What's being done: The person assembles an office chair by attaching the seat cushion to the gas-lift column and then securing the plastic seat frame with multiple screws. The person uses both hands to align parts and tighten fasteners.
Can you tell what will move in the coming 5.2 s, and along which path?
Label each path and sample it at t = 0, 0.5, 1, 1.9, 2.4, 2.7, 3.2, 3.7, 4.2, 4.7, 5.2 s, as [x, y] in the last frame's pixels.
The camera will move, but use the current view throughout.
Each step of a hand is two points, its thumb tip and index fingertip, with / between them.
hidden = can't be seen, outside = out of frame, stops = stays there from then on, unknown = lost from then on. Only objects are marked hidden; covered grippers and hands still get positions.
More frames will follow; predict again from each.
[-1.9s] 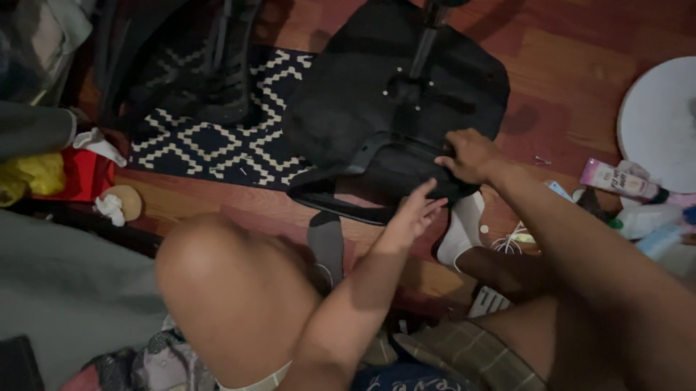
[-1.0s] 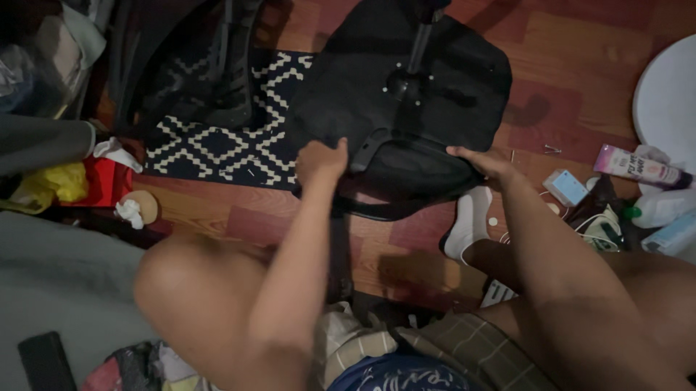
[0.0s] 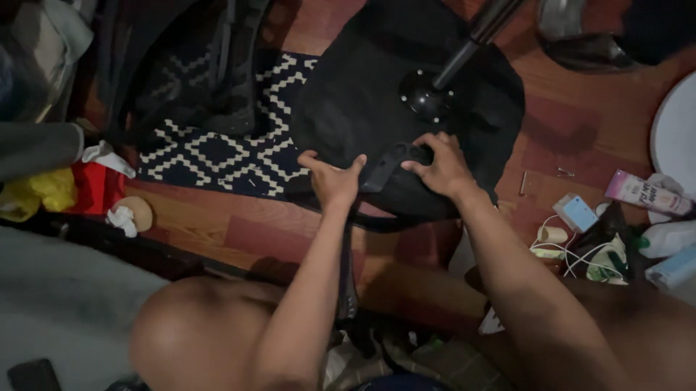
small silver screw: hidden hidden hidden hidden hidden hidden hidden [391, 149] [382, 156] [381, 162] [381, 164]
left hand: [364, 159]/[315, 153] [376, 158]/[313, 155] [364, 155]/[314, 153] [364, 159]/[314, 154] [363, 158]/[314, 154] [362, 161]/[314, 154] [368, 160]/[315, 155] [375, 163]/[315, 155] [377, 175]/[315, 155] stops
right hand: [406, 167]/[416, 146] [405, 166]/[416, 146] [404, 164]/[416, 145] [404, 161]/[416, 144] [402, 165]/[415, 146] [403, 162]/[415, 146] [404, 164]/[415, 144] [400, 149]/[389, 139] [393, 153]/[384, 151] [386, 161]/[381, 156] [380, 167]/[383, 159]

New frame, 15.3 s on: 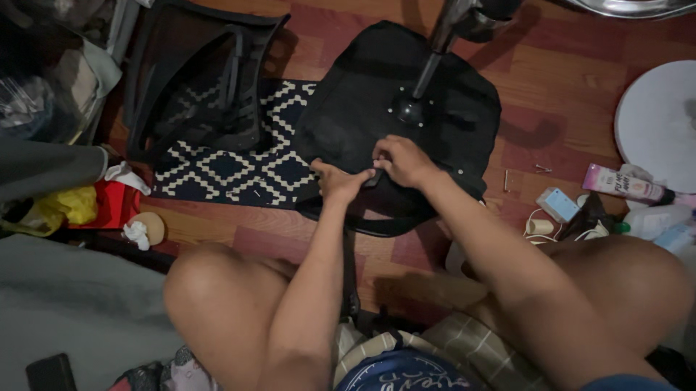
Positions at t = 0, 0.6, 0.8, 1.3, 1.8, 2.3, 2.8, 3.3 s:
small silver screw: [378, 161] [380, 158] [381, 159] [370, 162] [359, 165] stops
metal Allen key: [506, 180] [506, 180] [506, 180] [506, 180] [506, 180] [500, 162] [452, 133] [375, 160]
left hand: [373, 172]/[318, 161] [367, 163]/[318, 160] [364, 162]/[319, 162] [393, 153]/[377, 134] [495, 186]/[501, 158] [489, 182]/[497, 156] [373, 181]/[366, 168] [346, 187]/[320, 185]
right hand: [378, 163]/[380, 156] [380, 163]/[380, 158] [382, 161]/[390, 160] [467, 147]/[462, 145] [513, 183]/[516, 179] [505, 167]/[507, 167] [472, 117]/[466, 122] [379, 148]/[374, 150]

